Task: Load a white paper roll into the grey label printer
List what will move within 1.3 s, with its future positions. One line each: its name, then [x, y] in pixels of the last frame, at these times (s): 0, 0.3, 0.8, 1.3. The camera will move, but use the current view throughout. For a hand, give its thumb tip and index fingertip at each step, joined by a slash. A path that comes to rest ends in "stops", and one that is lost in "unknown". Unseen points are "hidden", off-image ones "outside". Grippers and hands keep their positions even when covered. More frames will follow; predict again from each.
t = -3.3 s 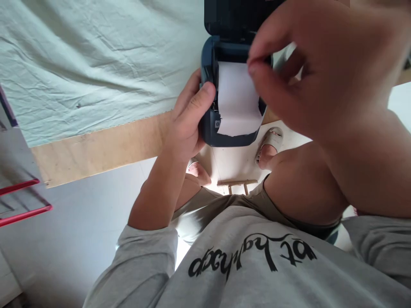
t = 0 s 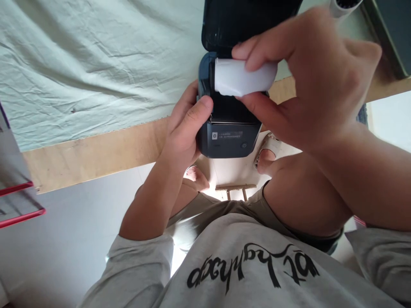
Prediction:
white paper roll: [244, 76] [236, 96] [237, 111] [237, 133]
left hand: [202, 91]/[224, 75] [204, 89]/[222, 87] [228, 127]/[215, 62] [228, 131]/[212, 63]
right hand: [276, 81]/[244, 63] [316, 78]/[251, 77] unknown

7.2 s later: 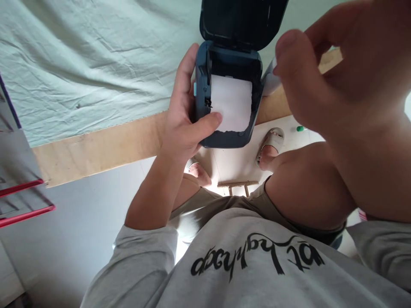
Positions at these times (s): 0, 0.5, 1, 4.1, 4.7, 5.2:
grey label printer: [229, 92] [231, 90] [230, 93] [230, 95] [232, 96] [228, 101]
white paper roll: [231, 98] [230, 125] [229, 124] [317, 29] hidden hidden
white paper roll: [271, 80] [271, 80] [271, 80] [271, 80] [280, 71] [276, 71]
left hand: [222, 116]/[209, 48] [217, 98]/[215, 59] [219, 84]/[228, 77] [206, 77]/[231, 70] [207, 75]/[232, 76] [205, 76]/[234, 83]

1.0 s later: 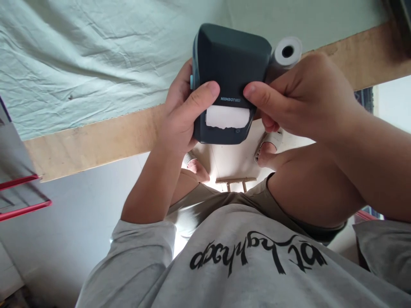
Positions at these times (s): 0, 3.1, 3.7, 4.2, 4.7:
grey label printer: [229, 84] [229, 86] [231, 86] [227, 92] [228, 91]
white paper roll: [228, 117] [323, 14] hidden hidden hidden
white paper roll: [285, 56] [285, 56] [283, 57] [281, 56] [247, 55]
left hand: [218, 73]/[228, 65] [204, 65]/[231, 58] stops
right hand: [250, 88]/[265, 120] [377, 18]/outside [280, 83]/[271, 43] [284, 78]/[280, 28] [257, 96]/[255, 28]

